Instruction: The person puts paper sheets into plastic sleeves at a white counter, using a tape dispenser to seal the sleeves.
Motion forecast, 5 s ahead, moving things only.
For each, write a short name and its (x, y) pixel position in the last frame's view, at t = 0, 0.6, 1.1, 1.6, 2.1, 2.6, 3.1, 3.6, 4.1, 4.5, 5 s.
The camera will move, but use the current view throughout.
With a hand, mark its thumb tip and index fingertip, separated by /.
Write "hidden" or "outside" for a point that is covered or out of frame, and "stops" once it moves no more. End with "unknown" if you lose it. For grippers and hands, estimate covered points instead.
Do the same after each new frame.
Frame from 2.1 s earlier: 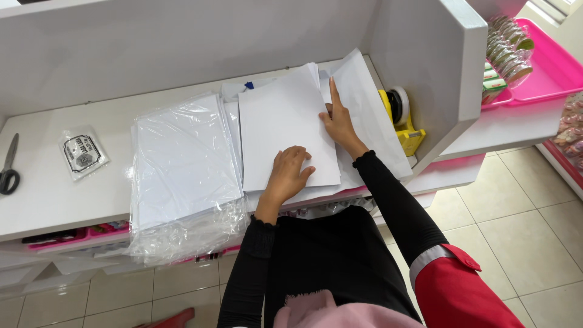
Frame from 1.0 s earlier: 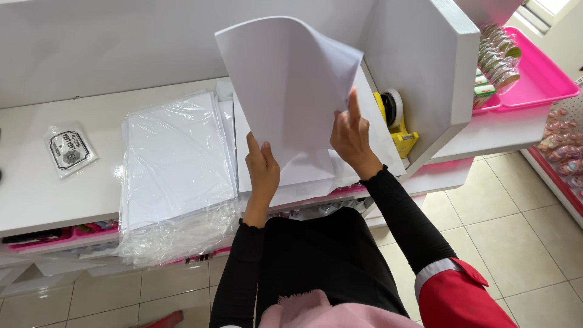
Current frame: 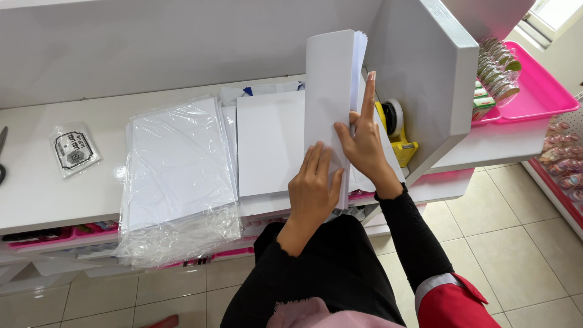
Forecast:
bunch of white paper sheets: (330, 114) (455, 152) (471, 170) (465, 172) (424, 214) (395, 207) (418, 221) (407, 216) (413, 214) (385, 217) (367, 209)
clear plastic sleeve: hidden hidden hidden hidden (364, 118) (388, 67) (260, 127) (268, 182) (270, 185) (283, 177) (271, 126)
opened white and blue paper ream wrapper: (383, 146) (383, 146) (321, 129) (342, 122) (332, 106) (357, 123) stops
left hand: (342, 169)/(329, 149) (376, 236)/(366, 224) (341, 178)/(340, 163) (348, 171)/(350, 172) (361, 97)/(357, 106) (355, 46)/(364, 49) (196, 125)/(186, 99) (231, 139)/(255, 119) (236, 131)/(244, 134) (239, 104)/(228, 107) (251, 118)/(239, 122)
right hand: (341, 118)/(385, 68) (472, 156)/(549, 120) (487, 177)/(566, 146) (482, 177)/(559, 146) (439, 218)/(474, 171) (398, 200)/(416, 156) (428, 214)/(456, 165) (426, 224)/(467, 166) (430, 221)/(466, 165) (398, 210)/(422, 156) (380, 206)/(402, 156)

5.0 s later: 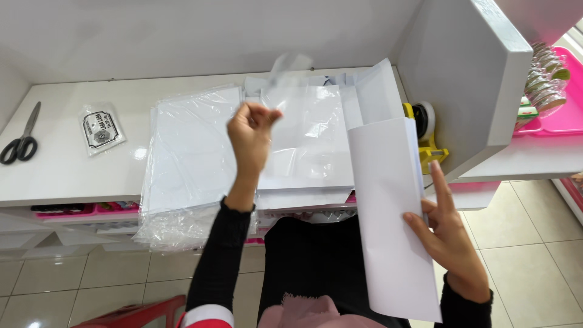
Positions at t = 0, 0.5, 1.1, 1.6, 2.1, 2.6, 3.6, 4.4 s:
bunch of white paper sheets: (394, 217) (360, 215) (343, 199) (340, 193) (344, 191) (343, 189) (369, 183) (384, 197)
clear plastic sleeve: (301, 123) (297, 139) (299, 149) (303, 155) (308, 157) (308, 160) (315, 164) (276, 60)
left hand: (281, 113)/(268, 116) (309, 169)/(309, 173) (326, 184)/(326, 182) (336, 186)/(336, 188) (343, 187)/(333, 195) (346, 188)/(338, 193) (292, 162)/(304, 178) (301, 113)/(361, 82)
right hand: (408, 215)/(437, 165) (372, 209)/(388, 168) (350, 196)/(368, 154) (341, 198)/(364, 154) (351, 195)/(373, 155) (349, 197)/(373, 157) (375, 181)/(412, 143) (399, 224)/(444, 187)

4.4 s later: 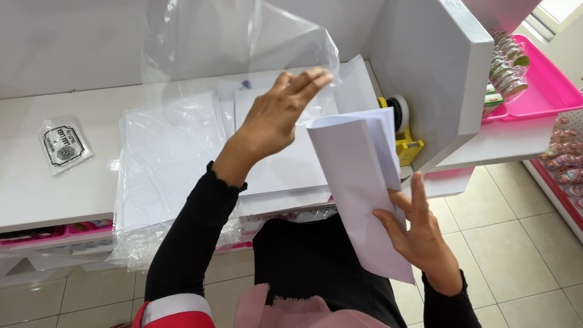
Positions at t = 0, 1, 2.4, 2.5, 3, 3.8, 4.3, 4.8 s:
bunch of white paper sheets: (363, 191) (342, 205) (343, 216) (343, 204) (333, 194) (305, 149) (296, 159) (292, 158)
clear plastic sleeve: (241, 59) (317, 144) (323, 138) (325, 127) (306, 141) (292, 94) (284, 114) (282, 122)
left hand: (273, 113)/(330, 77) (342, 195)/(364, 181) (280, 144)/(288, 148) (295, 159)/(306, 166) (333, 181)/(317, 146) (328, 159)/(327, 165) (280, 136)/(283, 144) (299, 144)/(302, 147)
right hand: (379, 216)/(418, 177) (357, 198)/(398, 153) (359, 198)/(390, 153) (358, 192)/(394, 149) (342, 189)/(383, 145) (313, 156)/(346, 105) (351, 218)/(392, 201) (310, 208)/(361, 192)

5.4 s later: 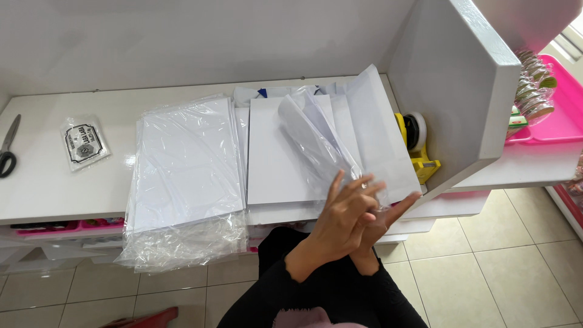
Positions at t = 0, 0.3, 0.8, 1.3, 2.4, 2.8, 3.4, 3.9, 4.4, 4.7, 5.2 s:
bunch of white paper sheets: (325, 159) (332, 157) (309, 165) (306, 179) (311, 196) (299, 178) (300, 176) (292, 173) (302, 174) (304, 168) (189, 147)
clear plastic sleeve: (321, 150) (332, 157) (311, 167) (309, 186) (312, 205) (301, 187) (300, 184) (294, 187) (305, 190) (305, 180) (191, 166)
left hand: (378, 218)/(377, 210) (307, 168)/(295, 160) (307, 186)/(313, 182) (279, 191)/(275, 197) (280, 225)/(282, 214) (254, 233)/(271, 210) (287, 252)/(292, 234) (267, 247)/(286, 237) (289, 233)/(288, 237) (263, 221)/(268, 223) (154, 208)/(146, 217)
right hand: (362, 199)/(417, 196) (372, 203)/(433, 201) (354, 203)/(412, 199) (357, 213)/(420, 206) (367, 206)/(386, 176) (346, 225)/(374, 181) (304, 233)/(304, 203) (309, 220)/(317, 189) (362, 225)/(370, 201) (375, 224)/(380, 202) (388, 223)/(398, 201)

